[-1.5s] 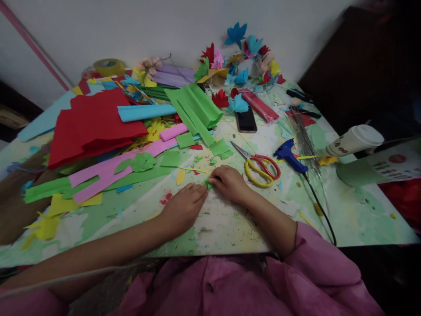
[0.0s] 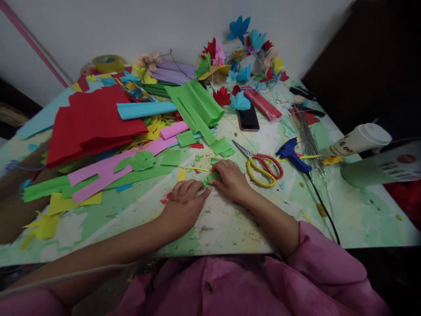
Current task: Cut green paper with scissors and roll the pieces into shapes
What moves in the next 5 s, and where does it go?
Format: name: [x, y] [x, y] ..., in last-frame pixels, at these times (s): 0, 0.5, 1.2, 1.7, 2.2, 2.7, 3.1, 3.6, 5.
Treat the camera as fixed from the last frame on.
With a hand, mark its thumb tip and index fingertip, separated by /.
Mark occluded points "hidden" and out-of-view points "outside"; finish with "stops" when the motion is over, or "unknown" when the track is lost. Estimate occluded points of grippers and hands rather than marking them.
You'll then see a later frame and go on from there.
left hand: [202, 201]/[211, 191] [199, 203]/[211, 193] [212, 189]/[207, 190] [205, 191]/[202, 193] [204, 193]/[202, 192] [201, 202]/[205, 195] [202, 201]/[205, 197] [201, 202]/[206, 194] [200, 204]/[208, 194]
right hand: [209, 181]/[213, 174] [210, 174]/[214, 170] [214, 185]/[211, 183] [210, 188]/[212, 187] [209, 189]/[208, 188] [207, 187]/[210, 186] stops

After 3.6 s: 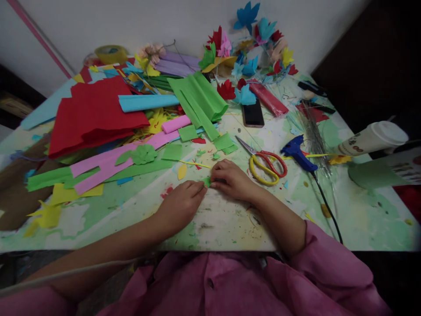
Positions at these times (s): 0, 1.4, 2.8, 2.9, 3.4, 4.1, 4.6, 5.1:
left hand: [202, 197]/[207, 190] [200, 199]/[209, 190] [204, 197]/[209, 190] [202, 190]/[206, 182] [206, 185]/[201, 188] [204, 185]/[205, 185] [205, 187]/[205, 185] [203, 190]/[201, 192]

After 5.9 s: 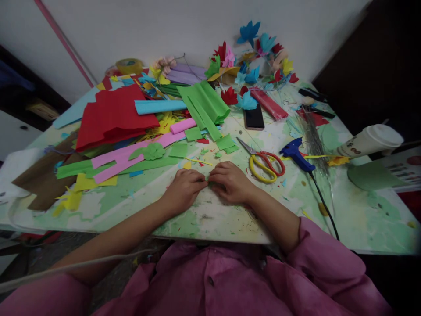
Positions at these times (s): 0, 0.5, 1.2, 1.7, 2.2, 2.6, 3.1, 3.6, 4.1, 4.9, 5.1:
small green paper piece: [209, 183] [208, 184] [206, 182] [208, 181] [208, 182] [209, 183] [210, 181] [210, 180] [220, 159] [217, 163] [217, 165]
left hand: [203, 187]/[209, 186] [205, 187]/[205, 187] [205, 185]/[205, 186] [204, 189]/[206, 187] [205, 190]/[206, 188] [207, 192]/[209, 191] [207, 192]/[209, 191] [213, 184]/[210, 185] [219, 158]/[216, 162] [216, 159]/[213, 160] [217, 161]/[214, 158]
right hand: [214, 188]/[207, 184] [209, 187]/[209, 185] [208, 180]/[210, 182] [210, 180]/[212, 181] [210, 180]/[214, 182] [212, 181]/[214, 181] [210, 180]/[214, 181] [210, 175]/[214, 181] [221, 165]/[222, 166] [218, 168]/[222, 170] [219, 167]/[221, 174]

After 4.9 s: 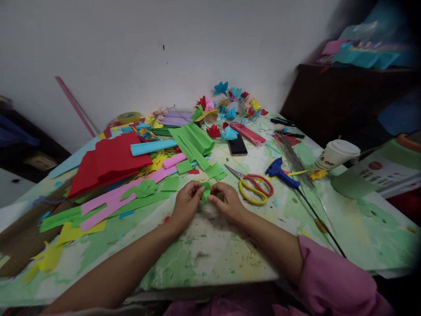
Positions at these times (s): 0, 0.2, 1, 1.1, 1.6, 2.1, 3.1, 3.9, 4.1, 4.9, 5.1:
small green paper piece: [206, 192] [206, 194] [210, 197] [209, 197] [211, 199] [209, 200] [212, 201] [210, 201] [210, 193] stops
left hand: [205, 188]/[202, 190] [206, 190]/[203, 187] [209, 193]/[203, 191] [209, 194]/[203, 193] [209, 196]/[207, 193] [207, 196]/[210, 194] [211, 200]/[214, 197] [207, 196]/[208, 197] [204, 190]/[204, 191] [211, 196]/[209, 196] [210, 193]/[209, 192]
right hand: [207, 196]/[212, 198] [209, 196]/[212, 203] [212, 193]/[216, 202] [212, 193]/[216, 201] [209, 195]/[216, 200] [215, 190]/[216, 198] [216, 192]/[215, 197] [210, 194]/[216, 198] [215, 187]/[220, 191] [211, 191]/[216, 194] [213, 188]/[217, 190]

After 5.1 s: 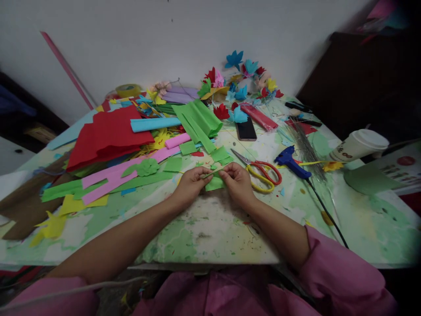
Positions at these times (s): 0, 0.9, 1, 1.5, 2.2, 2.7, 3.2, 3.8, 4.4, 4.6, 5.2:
left hand: [216, 176]/[214, 176] [212, 174]/[210, 176] [212, 174]/[212, 174] [213, 175]/[211, 181] [218, 181]/[214, 178] [214, 174]/[211, 180] [213, 174]/[209, 182] [213, 174]/[209, 185] stops
right hand: [219, 172]/[223, 174] [223, 187]/[213, 180] [221, 187]/[213, 181] [213, 181]/[217, 184] [216, 176]/[222, 182] [218, 174]/[222, 182] [218, 174]/[222, 177] [218, 172]/[228, 185] [217, 173]/[227, 187] [219, 171]/[229, 186] [218, 173]/[225, 188]

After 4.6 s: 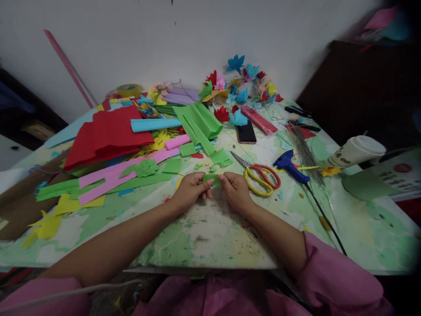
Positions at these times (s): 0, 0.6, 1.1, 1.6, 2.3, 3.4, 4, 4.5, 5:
small green paper piece: [212, 180] [214, 179] [214, 182] [206, 171] [214, 180] [204, 193] stops
left hand: [216, 181]/[209, 189] [215, 178]/[211, 188] [214, 175]/[211, 190] [201, 167]/[196, 182] [209, 175]/[203, 191] [204, 185]/[195, 191] [204, 213]/[207, 203] [201, 212]/[205, 204] [200, 209]/[205, 201]
right hand: [218, 174]/[228, 189] [218, 176]/[223, 191] [217, 177]/[214, 195] [237, 165]/[237, 181] [220, 174]/[225, 190] [207, 202]/[210, 204] [211, 198]/[212, 199] [208, 188]/[211, 190] [207, 188]/[213, 190]

